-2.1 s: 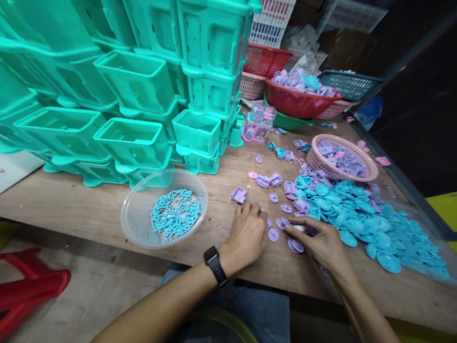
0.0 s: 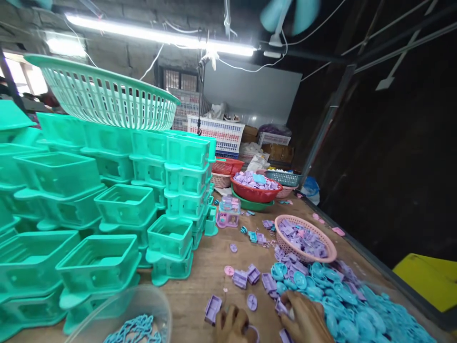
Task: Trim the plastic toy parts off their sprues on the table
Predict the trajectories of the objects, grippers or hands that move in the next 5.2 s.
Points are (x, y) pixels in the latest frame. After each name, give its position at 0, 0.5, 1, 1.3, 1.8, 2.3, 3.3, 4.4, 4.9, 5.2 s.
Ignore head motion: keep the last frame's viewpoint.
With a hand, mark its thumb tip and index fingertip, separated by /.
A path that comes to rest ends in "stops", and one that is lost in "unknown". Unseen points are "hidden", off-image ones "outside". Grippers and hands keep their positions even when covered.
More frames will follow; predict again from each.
small white tool: hidden hidden outside outside hidden hidden (278, 266) (273, 259) outside outside

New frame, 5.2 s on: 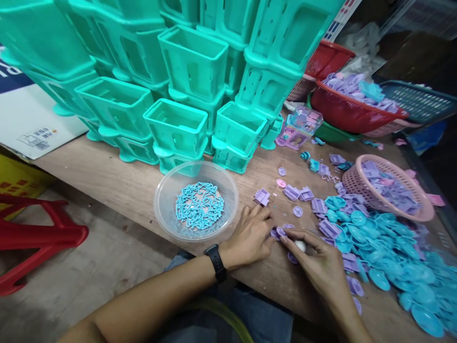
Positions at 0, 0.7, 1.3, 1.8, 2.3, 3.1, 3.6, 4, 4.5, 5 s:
small white tool: (300, 246) (350, 254) (395, 262) (361, 243) (334, 228) (283, 258) (279, 260) (279, 261) (314, 243) (342, 228)
purple oval toy part: (276, 232) (285, 238) (294, 243) (289, 240) (279, 237) (264, 234) (264, 234) (270, 235) (288, 246) (285, 248)
left hand: (274, 238)/(277, 232) (277, 240)/(288, 241) (283, 245)/(300, 249) (280, 241)/(294, 242) (272, 232)/(284, 229) (258, 239)/(264, 236) (260, 239)/(268, 232) (263, 234)/(273, 244) (285, 236)/(286, 236) (298, 217)/(298, 215)
right hand: (284, 237)/(282, 234) (285, 239)/(276, 235) (371, 234)/(357, 226) (333, 184)/(330, 185) (331, 210)/(324, 210) (269, 232)/(271, 245) (268, 233)/(267, 244) (276, 233)/(267, 240) (325, 216)/(318, 215) (322, 222)/(314, 219)

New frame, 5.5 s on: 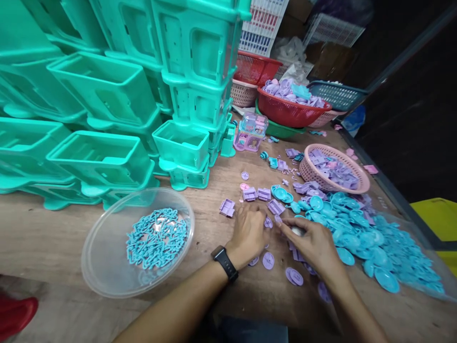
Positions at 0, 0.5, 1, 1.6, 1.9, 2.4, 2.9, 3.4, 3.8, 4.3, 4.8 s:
small white tool: (297, 231) (288, 229) hidden hidden hidden (282, 213) (283, 216) (285, 220) (276, 222) hidden hidden
purple oval toy part: (268, 223) (267, 221) (266, 221) (272, 232) (276, 239) stops
left hand: (265, 225)/(265, 222) (266, 225)/(264, 222) (265, 218)/(272, 215) (285, 217)/(293, 213) (272, 207)/(275, 206) (246, 221)/(255, 222) (270, 180)/(269, 178) (270, 178)/(272, 176) (244, 198)/(244, 198) (249, 204)/(251, 207) (243, 175)/(247, 175)
right hand: (279, 223)/(276, 224) (271, 221)/(268, 225) (273, 224)/(266, 223) (307, 200)/(302, 201) (302, 184)/(299, 187) (267, 211)/(264, 211) (286, 179)/(281, 180) (275, 219)/(271, 217) (263, 222)/(260, 220) (261, 228)/(261, 230) (319, 195)/(309, 193)

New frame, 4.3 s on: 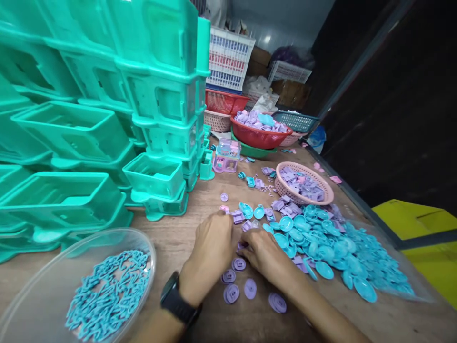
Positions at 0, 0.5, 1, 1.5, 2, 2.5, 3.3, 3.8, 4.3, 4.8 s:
small white tool: hidden hidden hidden hidden hidden (267, 259) (230, 251) hidden hidden hidden
purple round toy part: (224, 197) hidden hidden hidden hidden (214, 269) (220, 246) (217, 249) (219, 247) (218, 244)
left hand: (225, 229)/(229, 231) (222, 198)/(226, 197) (218, 249)/(226, 243) (269, 212)/(269, 209) (264, 210)/(262, 208) (212, 280)/(215, 268) (214, 258)/(216, 245) (212, 258)/(216, 249) (211, 257)/(218, 248) (213, 252)/(220, 233)
right hand: (241, 252)/(241, 255) (293, 210)/(285, 209) (288, 213)/(283, 211) (287, 214)/(281, 211) (290, 219)/(293, 221) (267, 251)/(266, 253) (217, 246)/(212, 243) (219, 248)/(217, 252) (221, 249)/(216, 248) (272, 217)/(269, 218)

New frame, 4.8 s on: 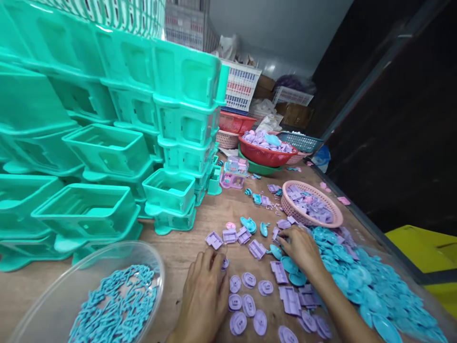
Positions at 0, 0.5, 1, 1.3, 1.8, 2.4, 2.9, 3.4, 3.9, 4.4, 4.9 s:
small white tool: hidden (287, 261) (294, 286) (325, 264) hidden hidden hidden (239, 295) (231, 315) (254, 287) hidden
purple round toy part: (225, 263) (217, 258) stops
purple oval toy part: hidden hidden hidden hidden hidden hidden (219, 309) (208, 311) (206, 314) (211, 308) hidden
small blue round toy part: hidden (271, 254) (264, 280) stops
left hand: (220, 272)/(227, 251) (217, 271)/(225, 256) (242, 270)/(250, 256) (275, 264)/(286, 259) (256, 254)/(260, 252) (230, 284)/(241, 279) (213, 297)/(224, 288) (220, 304)/(217, 271) (223, 316)/(223, 295) (214, 327)/(214, 304) (218, 306)/(219, 296)
right hand: (279, 237)/(276, 238) (272, 254)/(272, 256) (278, 278)/(271, 280) (310, 255)/(304, 253) (298, 242)/(291, 238) (291, 238)/(284, 235) (295, 237)/(287, 237) (219, 279)/(224, 280) (211, 304)/(216, 302) (240, 290)/(237, 276) (235, 288)/(227, 280)

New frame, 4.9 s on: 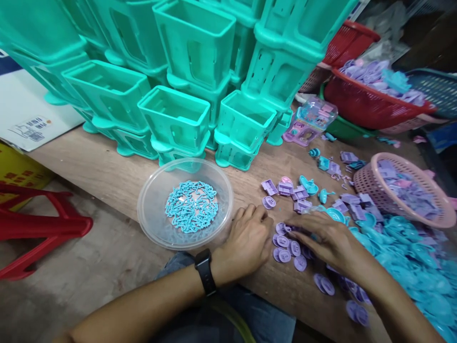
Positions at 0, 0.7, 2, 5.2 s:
left hand: (269, 237)/(269, 231) (269, 235)/(282, 228) (270, 228)/(298, 224) (262, 242)/(267, 246)
right hand: (292, 232)/(282, 223) (294, 234)/(275, 232) (388, 266)/(381, 258) unknown

